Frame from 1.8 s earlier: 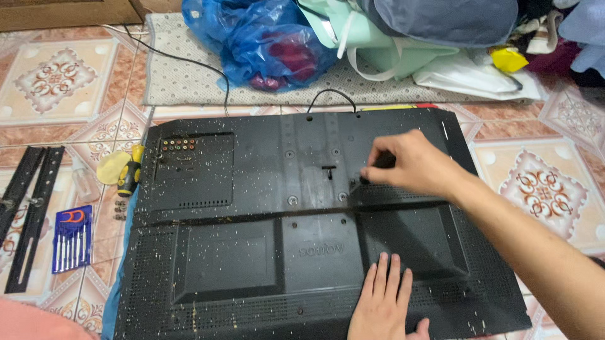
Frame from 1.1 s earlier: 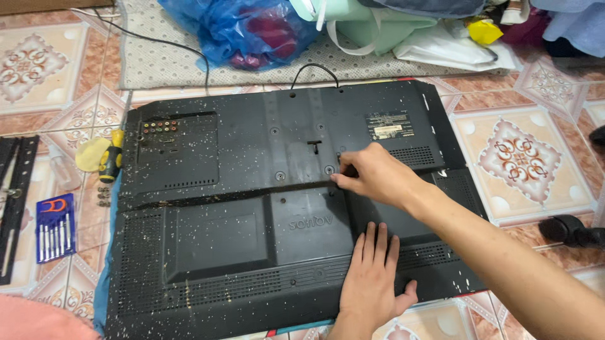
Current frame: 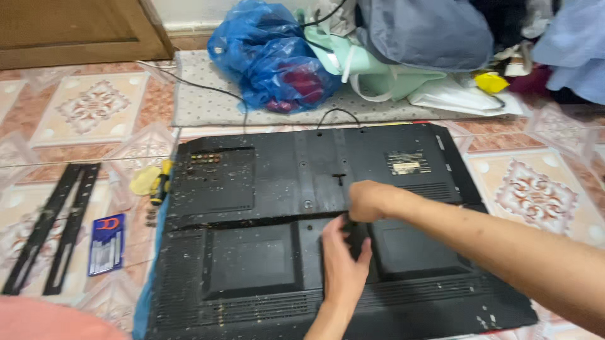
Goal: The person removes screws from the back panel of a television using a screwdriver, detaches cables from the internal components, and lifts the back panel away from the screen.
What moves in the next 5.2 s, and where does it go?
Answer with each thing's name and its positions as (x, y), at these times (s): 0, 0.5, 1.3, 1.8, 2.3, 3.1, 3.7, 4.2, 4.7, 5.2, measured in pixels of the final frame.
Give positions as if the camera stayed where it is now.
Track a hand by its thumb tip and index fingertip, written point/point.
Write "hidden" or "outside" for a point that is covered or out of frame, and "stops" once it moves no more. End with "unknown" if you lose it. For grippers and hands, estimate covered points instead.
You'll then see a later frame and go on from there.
black-handled screwdriver: (354, 229) (356, 223) (361, 223) (359, 216) (363, 216) (363, 218) (366, 221) (375, 213) (379, 205) (330, 210)
left hand: (366, 241)/(349, 229) (360, 220)/(357, 226) (364, 229)/(359, 230) (357, 226)/(353, 227) (358, 226)/(358, 225) (373, 231)/(357, 219) (375, 231)/(358, 221) (377, 230)/(358, 220) (363, 243)/(345, 227) (317, 267)/(299, 248)
right hand: (356, 213)/(366, 212) (378, 218)/(375, 223) (375, 221)/(384, 222) (349, 217)/(380, 222) (357, 216)/(377, 209) (379, 218)/(373, 209) (374, 219)/(377, 213) (376, 221)/(372, 209) (379, 208)/(379, 196) (325, 216)/(327, 211)

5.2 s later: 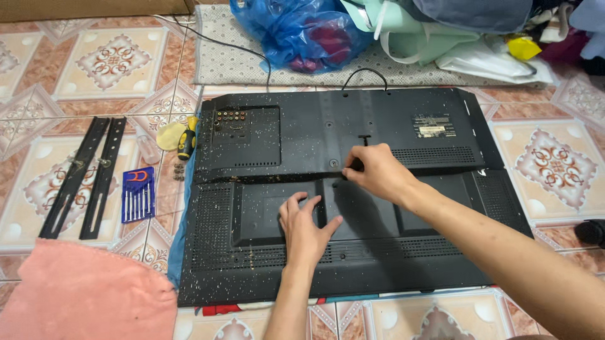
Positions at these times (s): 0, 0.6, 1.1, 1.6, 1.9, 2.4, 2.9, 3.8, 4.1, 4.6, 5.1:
black-handled screwdriver: (354, 167) (341, 185) (338, 179) (349, 175) (336, 178) (317, 186) (335, 172) stops
left hand: (339, 221)/(321, 203) (342, 224)/(322, 202) (353, 226)/(319, 198) (337, 238)/(321, 204) (319, 246)/(322, 205) (313, 242)/(320, 211) (313, 230)/(308, 208) (311, 218)/(309, 203) stops
right hand: (350, 172)/(351, 169) (344, 177)/(354, 184) (361, 170)/(366, 174) (348, 171)/(355, 179) (342, 180)/(355, 179) (318, 198)/(333, 181) (336, 187)/(335, 170) (323, 188)/(338, 166) (340, 186)/(328, 171) (346, 183)/(332, 170) (335, 187)/(338, 168)

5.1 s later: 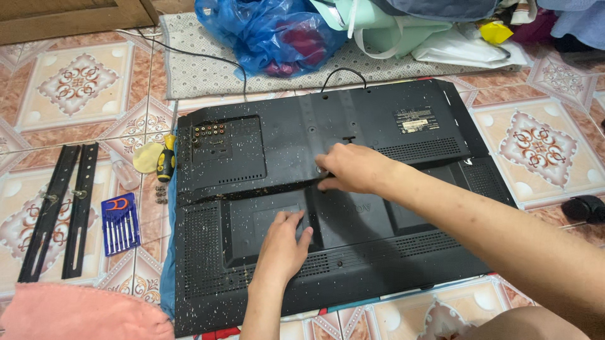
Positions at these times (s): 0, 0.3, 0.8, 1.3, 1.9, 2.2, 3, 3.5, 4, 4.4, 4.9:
black-handled screwdriver: (328, 174) (329, 176) (328, 173) (328, 176) (336, 167) (299, 155) (182, 160) (173, 180) (188, 206) (200, 201) (195, 199)
left hand: (308, 228)/(302, 212) (310, 228)/(302, 211) (312, 229)/(303, 212) (313, 230)/(304, 212) (315, 230)/(305, 212) (310, 238)/(301, 222) (206, 218)/(198, 209) (206, 218)/(197, 210) (203, 211)/(195, 205) (209, 215)/(204, 208) (197, 210)/(201, 208)
right hand: (327, 192)/(327, 172) (343, 177)/(324, 177) (328, 186)/(320, 178) (337, 183)/(325, 176) (345, 173)/(337, 172) (299, 161)/(302, 152) (183, 167)/(187, 162) (169, 184)/(173, 180) (191, 185)/(198, 191) (201, 186)/(215, 190) (196, 186)/(208, 188)

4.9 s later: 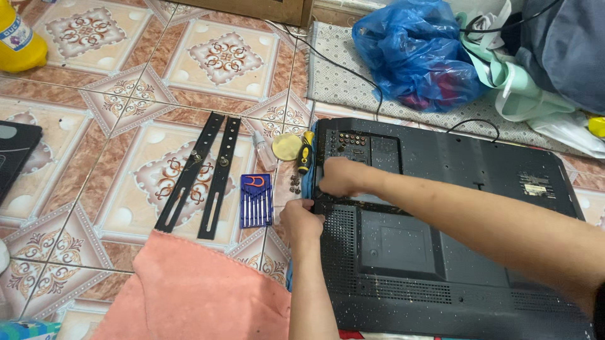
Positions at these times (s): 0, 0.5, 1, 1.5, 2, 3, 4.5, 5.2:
left hand: (314, 208)/(312, 206) (319, 216)/(315, 202) (331, 212)/(321, 204) (322, 199)/(323, 197) (316, 202)/(322, 207) (294, 189)/(288, 177) outside/(214, 323) (303, 207)/(302, 201)
right hand: (324, 186)/(334, 191) (328, 184)/(333, 188) (326, 194)/(325, 193) (326, 200)/(332, 187) (317, 199)/(314, 190) (315, 192)/(323, 187) (314, 189)/(316, 178) (309, 186)/(314, 180)

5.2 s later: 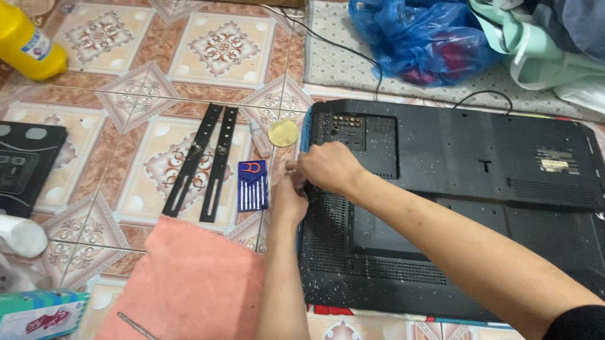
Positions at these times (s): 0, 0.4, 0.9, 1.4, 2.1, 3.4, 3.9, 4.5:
black-handled screwdriver: hidden (304, 182) (305, 182) (307, 183) (308, 173) hidden hidden (346, 199)
blue precision screwdriver case: (252, 185) (252, 185) (242, 179) (237, 182) stops
left hand: (301, 192)/(301, 185) (304, 192)/(301, 183) (261, 199)/(258, 192) (315, 187)/(309, 175) (319, 187)/(302, 177) (317, 189)/(310, 181) (309, 188)/(313, 192) (321, 197)/(310, 181)
right hand: (302, 172)/(308, 165) (307, 177)/(307, 165) (310, 172)/(316, 164) (313, 172)/(313, 168) (316, 174)/(308, 164) (318, 181)/(307, 176) (314, 180)/(306, 174) (347, 209)/(343, 201)

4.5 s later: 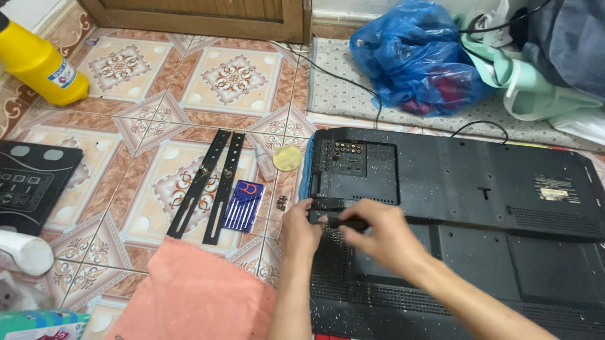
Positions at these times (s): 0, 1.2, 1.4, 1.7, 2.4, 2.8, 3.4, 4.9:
black-handled screwdriver: (348, 224) (333, 105) (335, 108) hidden hidden hidden hidden hidden
left hand: (324, 221)/(313, 205) (343, 181)/(316, 162) (342, 181)/(316, 162) (343, 183)/(318, 162) (345, 185)/(320, 163) (344, 188)/(321, 165) (345, 184)/(325, 162) unknown
right hand: (349, 234)/(345, 225) (327, 108)/(332, 108) (325, 111)/(336, 109) (317, 113)/(331, 115) (331, 126)/(328, 126) (319, 128)/(322, 126) (312, 119)/(310, 125) (302, 118)/(294, 126)

